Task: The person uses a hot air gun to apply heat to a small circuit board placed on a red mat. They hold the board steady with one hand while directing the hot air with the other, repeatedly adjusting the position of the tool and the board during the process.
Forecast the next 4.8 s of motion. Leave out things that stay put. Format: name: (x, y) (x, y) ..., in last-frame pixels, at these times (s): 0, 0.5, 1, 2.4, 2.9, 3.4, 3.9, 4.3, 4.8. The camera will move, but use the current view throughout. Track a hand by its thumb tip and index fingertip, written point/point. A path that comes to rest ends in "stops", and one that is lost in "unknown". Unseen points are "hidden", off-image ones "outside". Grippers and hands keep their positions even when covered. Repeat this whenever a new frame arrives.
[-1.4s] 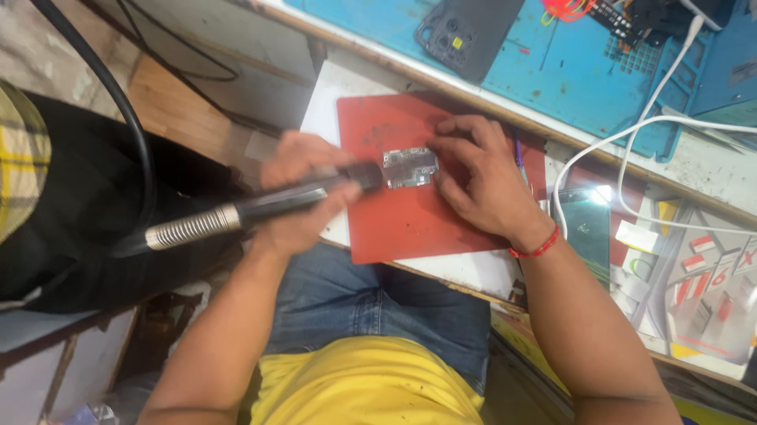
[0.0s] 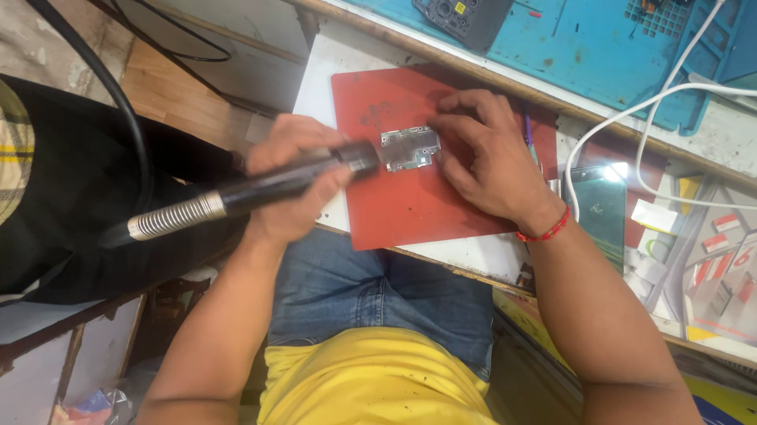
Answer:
black hot air gun: (272, 189) (289, 198) (278, 192) (252, 182) (264, 189) (277, 196) (267, 196) (272, 194) (270, 189)
left hand: (349, 165)/(334, 138) (353, 179)/(341, 154) (360, 171)/(344, 142) (336, 157)/(324, 138) (336, 161)/(326, 145) (350, 174)/(337, 151) (352, 176)/(338, 151) (351, 175)/(335, 147) (352, 171)/(335, 144)

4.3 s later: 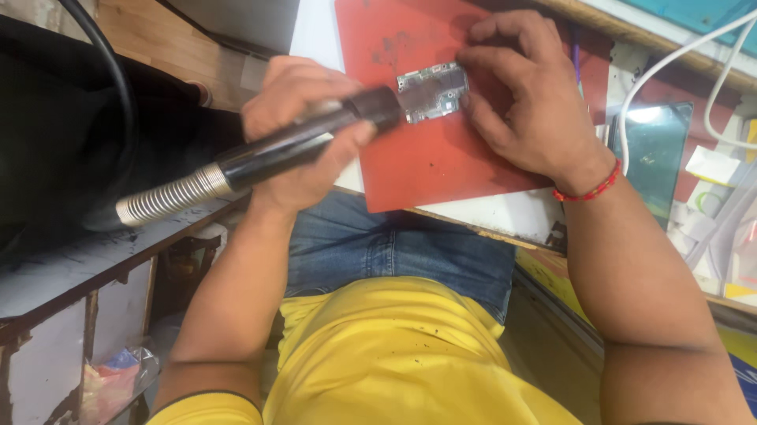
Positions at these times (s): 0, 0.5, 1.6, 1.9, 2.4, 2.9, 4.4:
black hot air gun: (279, 149) (276, 143) (258, 142) (276, 157) (271, 152) (264, 131) (285, 148)
small circuit board: (432, 92) (432, 97) (453, 79) (451, 77) (450, 79) (452, 72) (454, 85)
left hand: (370, 125)/(351, 90) (373, 120)/(351, 87) (345, 109)/(332, 90) (347, 118)/(330, 103) (359, 118)/(342, 96) (355, 105)/(341, 91) (360, 96)/(346, 82)

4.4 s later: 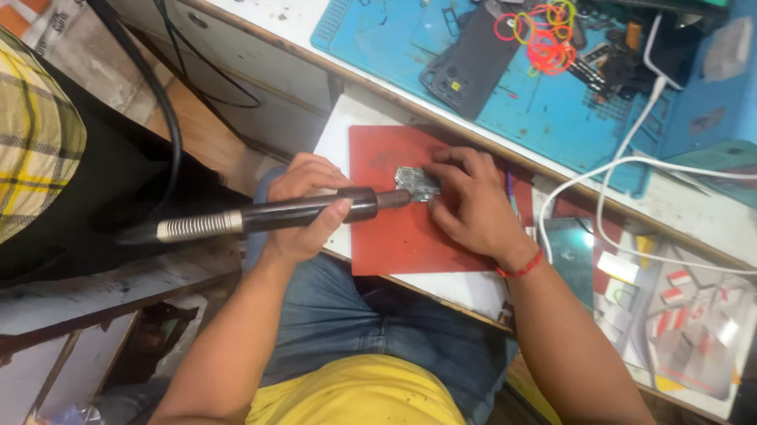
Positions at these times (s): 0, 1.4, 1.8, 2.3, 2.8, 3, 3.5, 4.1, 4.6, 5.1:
small circuit board: (419, 183) (415, 177) (410, 184) stops
left hand: (345, 183)/(336, 173) (341, 187)/(336, 176) (353, 200)/(342, 184) (347, 203)/(343, 185) (340, 191)/(334, 173) (336, 188)/(330, 171) (345, 189)/(337, 177) (347, 197)/(339, 180) stops
right hand: (436, 199)/(426, 161) (443, 197)/(432, 158) (436, 196)/(426, 166) (433, 198)/(428, 167) (439, 192)/(438, 184) (442, 191)/(443, 181) (444, 186)/(435, 170) (434, 194)/(427, 165) (430, 195)/(425, 166) (429, 200)/(423, 170)

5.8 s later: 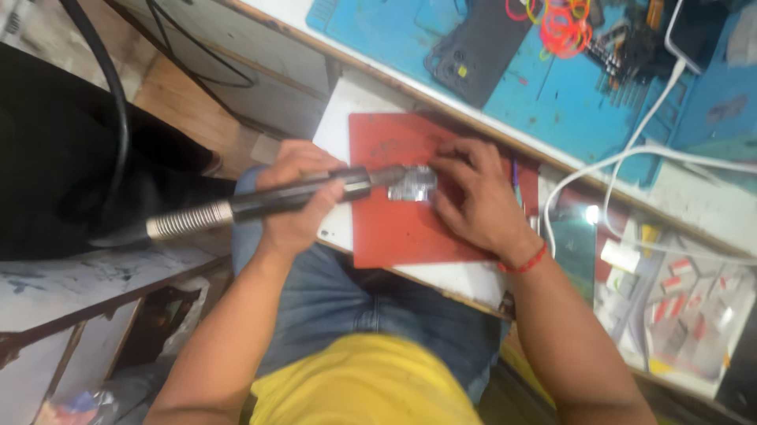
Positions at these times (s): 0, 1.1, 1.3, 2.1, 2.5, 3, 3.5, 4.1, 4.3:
black hot air gun: (274, 201) (282, 190) (292, 200) (281, 184) (310, 201) (287, 201) (263, 204) (262, 214) (269, 220)
small circuit board: (412, 183) (412, 167) (412, 168) (413, 169) (423, 183) (417, 183) (411, 174) (408, 169) (408, 167)
left hand: (352, 185)/(345, 170) (358, 186)/(348, 165) (361, 190)/(352, 165) (345, 171)/(336, 158) (340, 196)/(340, 181) (328, 185)/(317, 167) (333, 195)/(320, 178) (335, 189)/(319, 170) (337, 199)/(322, 181)

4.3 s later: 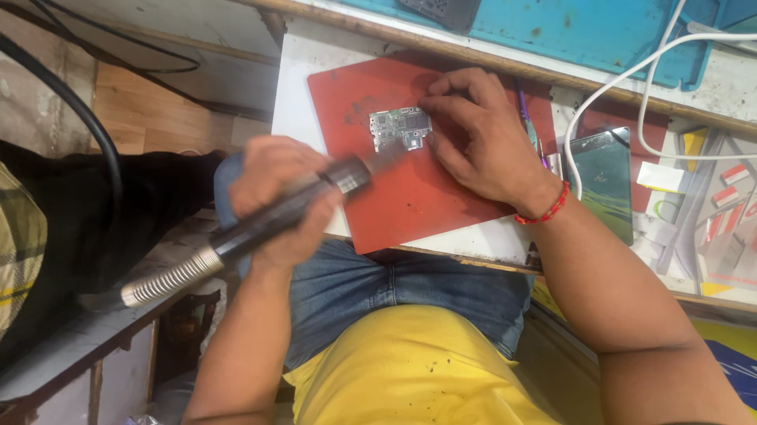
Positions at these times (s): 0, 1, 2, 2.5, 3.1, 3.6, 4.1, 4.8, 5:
black hot air gun: (263, 224) (227, 231) (258, 210) (252, 216) (248, 212) (250, 212) (267, 223) (268, 216) (263, 213)
left hand: (329, 184)/(308, 168) (324, 195)/(304, 168) (345, 172)/(325, 151) (322, 178)/(303, 162) (322, 173)/(303, 162) (336, 178)/(313, 157) (340, 188)/(320, 166) (338, 180)/(317, 156) (346, 183)/(323, 160)

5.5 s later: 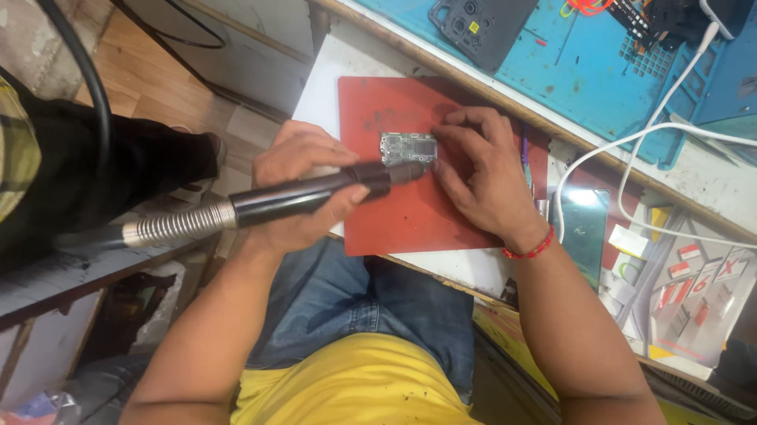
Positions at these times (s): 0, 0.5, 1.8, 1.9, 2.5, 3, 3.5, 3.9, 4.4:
black hot air gun: (282, 201) (270, 200) (272, 202) (264, 191) (271, 209) (259, 203) (254, 194) (266, 203) (268, 200)
left hand: (357, 182)/(341, 158) (349, 175)/(334, 154) (355, 185)/(337, 158) (350, 172)/(330, 146) (350, 185)/(334, 163) (343, 170)/(323, 149) (340, 171)/(322, 152) (350, 187)/(335, 163) (350, 181)/(336, 159)

